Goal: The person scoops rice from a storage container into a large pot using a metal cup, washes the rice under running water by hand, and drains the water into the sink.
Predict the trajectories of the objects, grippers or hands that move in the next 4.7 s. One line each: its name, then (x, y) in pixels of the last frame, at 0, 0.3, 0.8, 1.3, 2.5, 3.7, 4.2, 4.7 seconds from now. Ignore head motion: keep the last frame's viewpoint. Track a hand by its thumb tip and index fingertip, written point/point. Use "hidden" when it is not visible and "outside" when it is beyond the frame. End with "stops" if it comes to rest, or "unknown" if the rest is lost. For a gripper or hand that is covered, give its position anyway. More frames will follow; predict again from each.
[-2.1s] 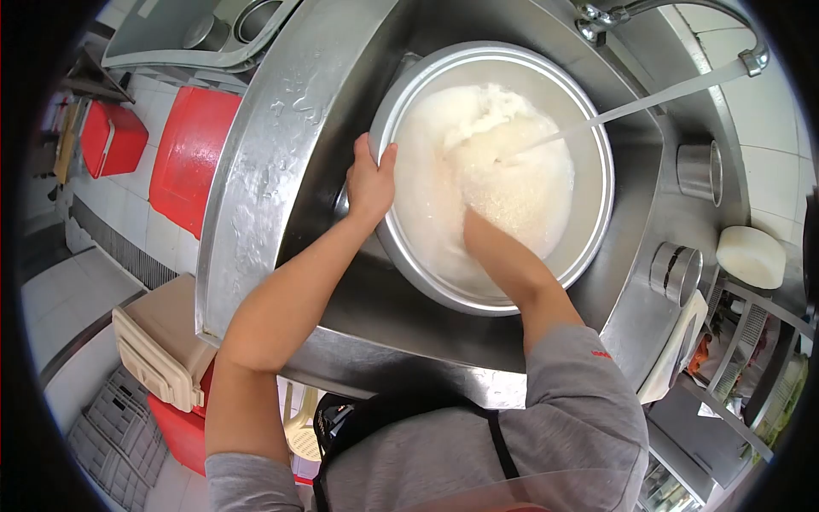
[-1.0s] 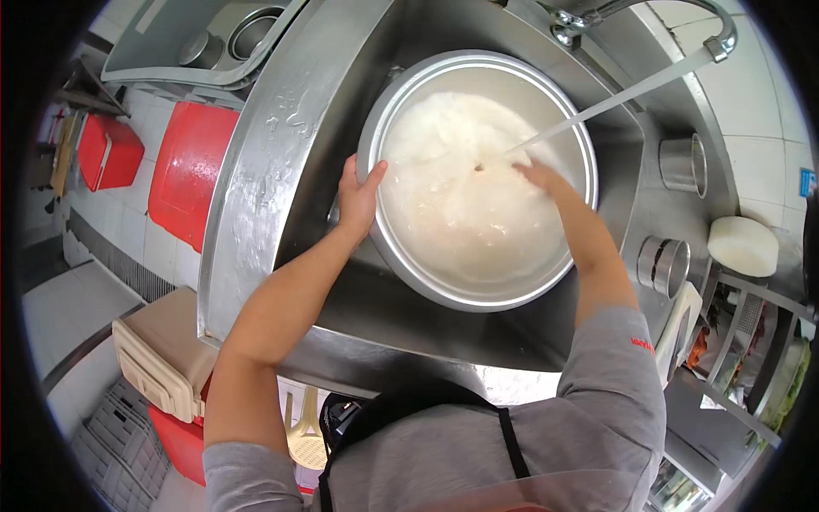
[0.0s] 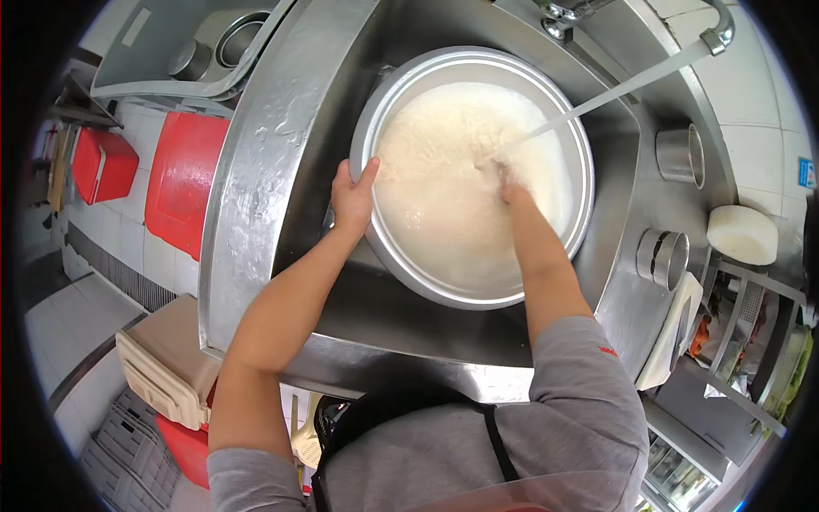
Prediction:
right hand: (498, 154)/(503, 157) (501, 120)/(503, 115) (439, 141)/(433, 134) (409, 208)/(401, 178) (433, 188)/(462, 199) (424, 82)/(416, 81) (545, 215)/(547, 213) (462, 86)/(459, 81)

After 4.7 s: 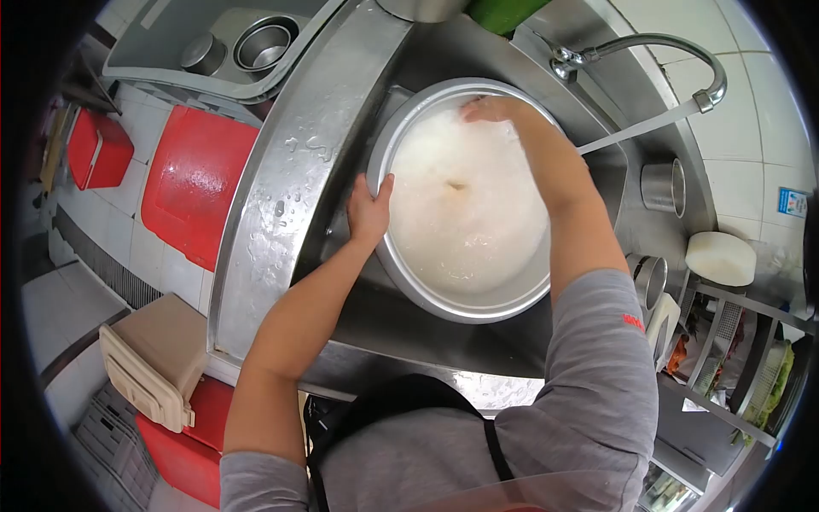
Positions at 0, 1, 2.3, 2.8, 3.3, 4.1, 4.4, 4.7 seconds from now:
large metal rice pot: (476, 200) (475, 204) (480, 221) (461, 236) (469, 233) (482, 225) stops
chrome faucet lever: (553, 49) (557, 39) (580, 54) stops
left hand: (391, 174)/(375, 176) (392, 173)/(372, 173) (392, 246)/(369, 264) (414, 264)/(389, 265) (469, 252)/(432, 248) (512, 233)/(480, 229) (516, 221)/(487, 227) (524, 218)/(495, 226)
right hand: (470, 114)/(466, 109) (538, 40)/(539, 34) (556, 177)/(553, 188) (531, 187)/(526, 189) (531, 182)/(529, 182) (533, 176)/(528, 184) (544, 171)/(530, 179) (545, 171)/(531, 178)

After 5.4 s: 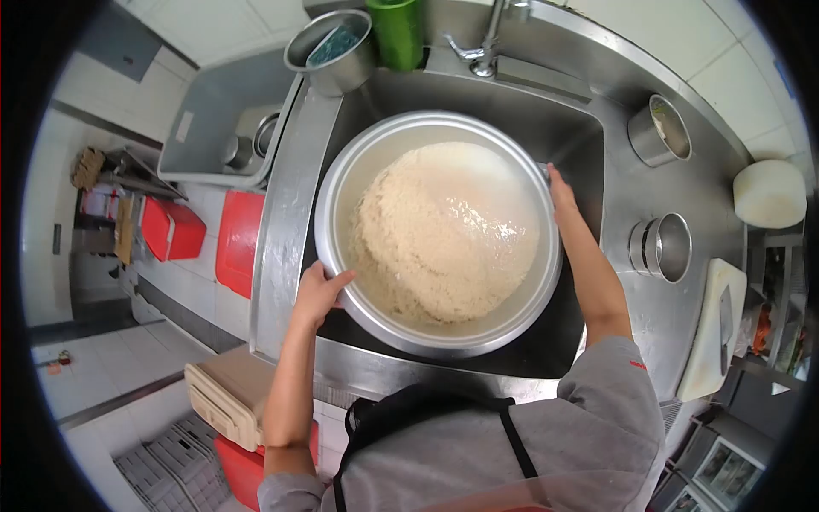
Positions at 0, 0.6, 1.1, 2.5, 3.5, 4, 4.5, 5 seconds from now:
left hand: (349, 263)/(338, 265) (351, 231)/(348, 241) (348, 225)/(351, 238) (359, 220)/(367, 225) stops
right hand: (545, 162)/(537, 179) (426, 71)/(443, 50) (454, 212)/(478, 187) (425, 222)/(419, 199) (470, 213)/(473, 210) (477, 211)/(479, 211) (397, 196)/(417, 171) (430, 224)/(417, 201)

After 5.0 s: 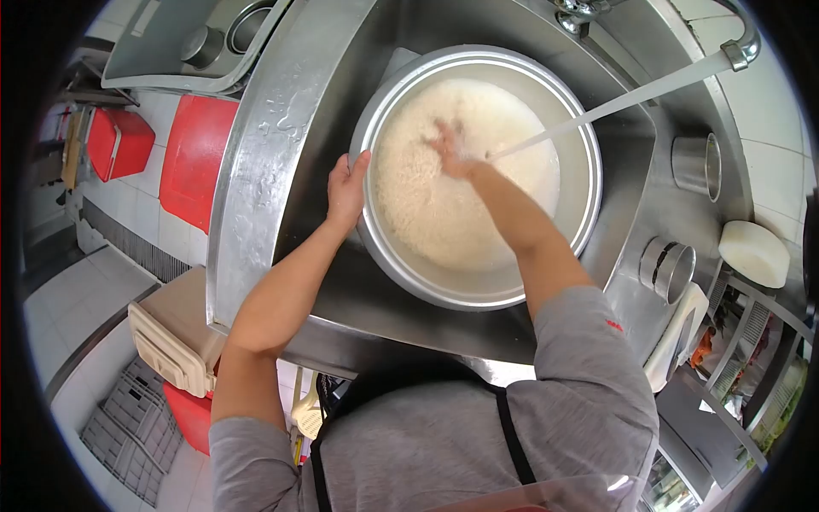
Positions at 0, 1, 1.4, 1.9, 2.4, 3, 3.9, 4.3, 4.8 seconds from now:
right hand: (434, 165)/(424, 135) (518, 153)/(531, 152) (417, 115)/(444, 100) (469, 157)/(480, 143) (494, 195)/(496, 205) (517, 99)/(509, 100) (406, 212)/(396, 183) (472, 125)/(473, 120) (476, 212)/(476, 218)

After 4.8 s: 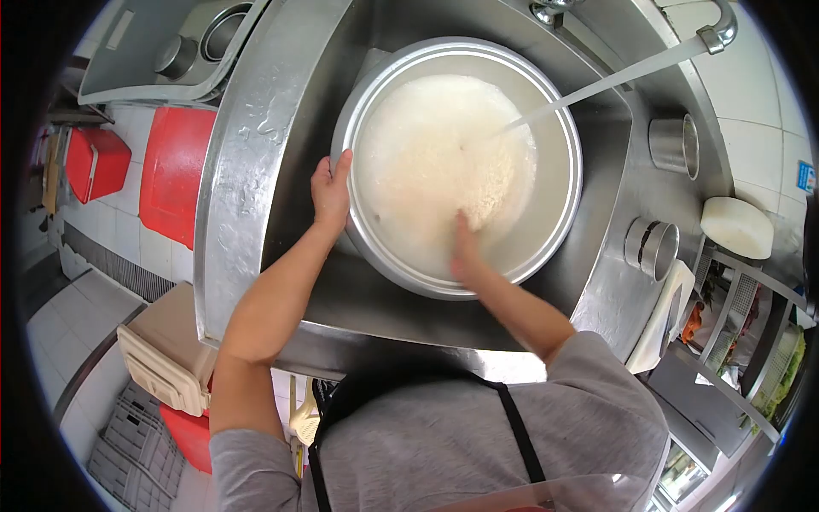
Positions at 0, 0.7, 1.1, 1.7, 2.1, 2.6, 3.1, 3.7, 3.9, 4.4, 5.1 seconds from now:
metal cup with dark band: (651, 247) (651, 247) (651, 247) (651, 247) (651, 247) (654, 246) (499, 82) (545, 111) (565, 59) (565, 60) (329, 196)
left hand: (346, 149)/(350, 155) (347, 148)/(351, 156) (347, 148)/(351, 155) (368, 140)/(359, 111) (552, 89)/(551, 97) (606, 39)/(596, 36) (594, 97)/(582, 52) (467, 147)/(461, 150) (456, 161)/(449, 155) (322, 224)/(328, 208) (309, 196)/(322, 202)
right hand: (458, 206)/(458, 211) (443, 104)/(467, 105) (394, 205)/(394, 168) (472, 111)/(470, 103) (548, 185)/(546, 159) (669, 258)/(659, 269) (559, 52)/(556, 44) (586, 132)/(574, 144) (597, 98)/(581, 96) (581, 102)/(566, 96) (328, 241)/(282, 226)

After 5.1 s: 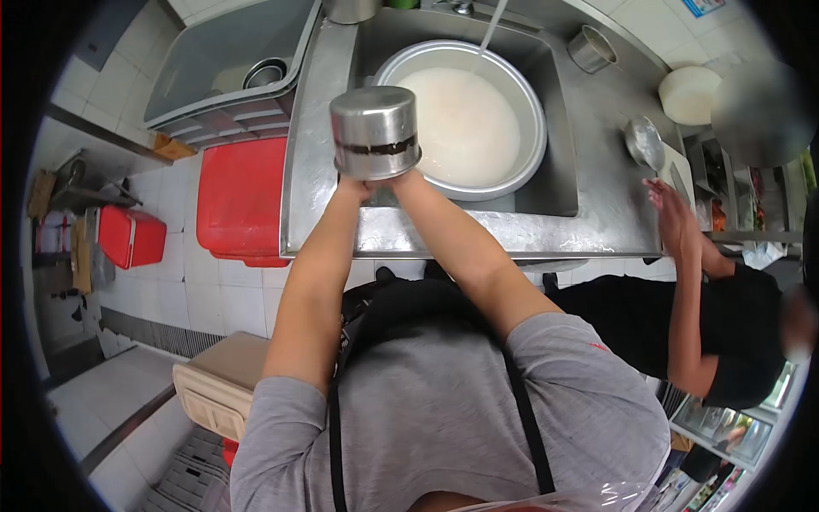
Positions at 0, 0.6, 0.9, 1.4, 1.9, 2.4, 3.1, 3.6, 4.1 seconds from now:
metal cup with dark band: (375, 131) (383, 129) (381, 124) (378, 118) (399, 115) (408, 119) (431, 114) (498, 83) (549, 60)
small shallow steel bowl: (644, 145) (644, 145) (644, 145) (644, 145) (644, 145) (644, 145) (640, 136) (648, 96) (648, 96)
left hand: (359, 144)/(368, 148) (362, 147)/(372, 147) (355, 141)/(360, 144) (353, 134)/(358, 137) (374, 132)/(377, 132) (381, 135)/(390, 136) (418, 129)/(420, 127) (484, 85)/(470, 77) (497, 67)/(503, 52)
right hand: (386, 116)/(360, 110) (375, 151)/(367, 160) (369, 145)/(359, 152) (367, 138)/(358, 144) (386, 133)/(377, 138) (398, 140)/(388, 144) (635, 158)/(632, 153) (542, 76)/(533, 74) (559, 69)/(568, 56)

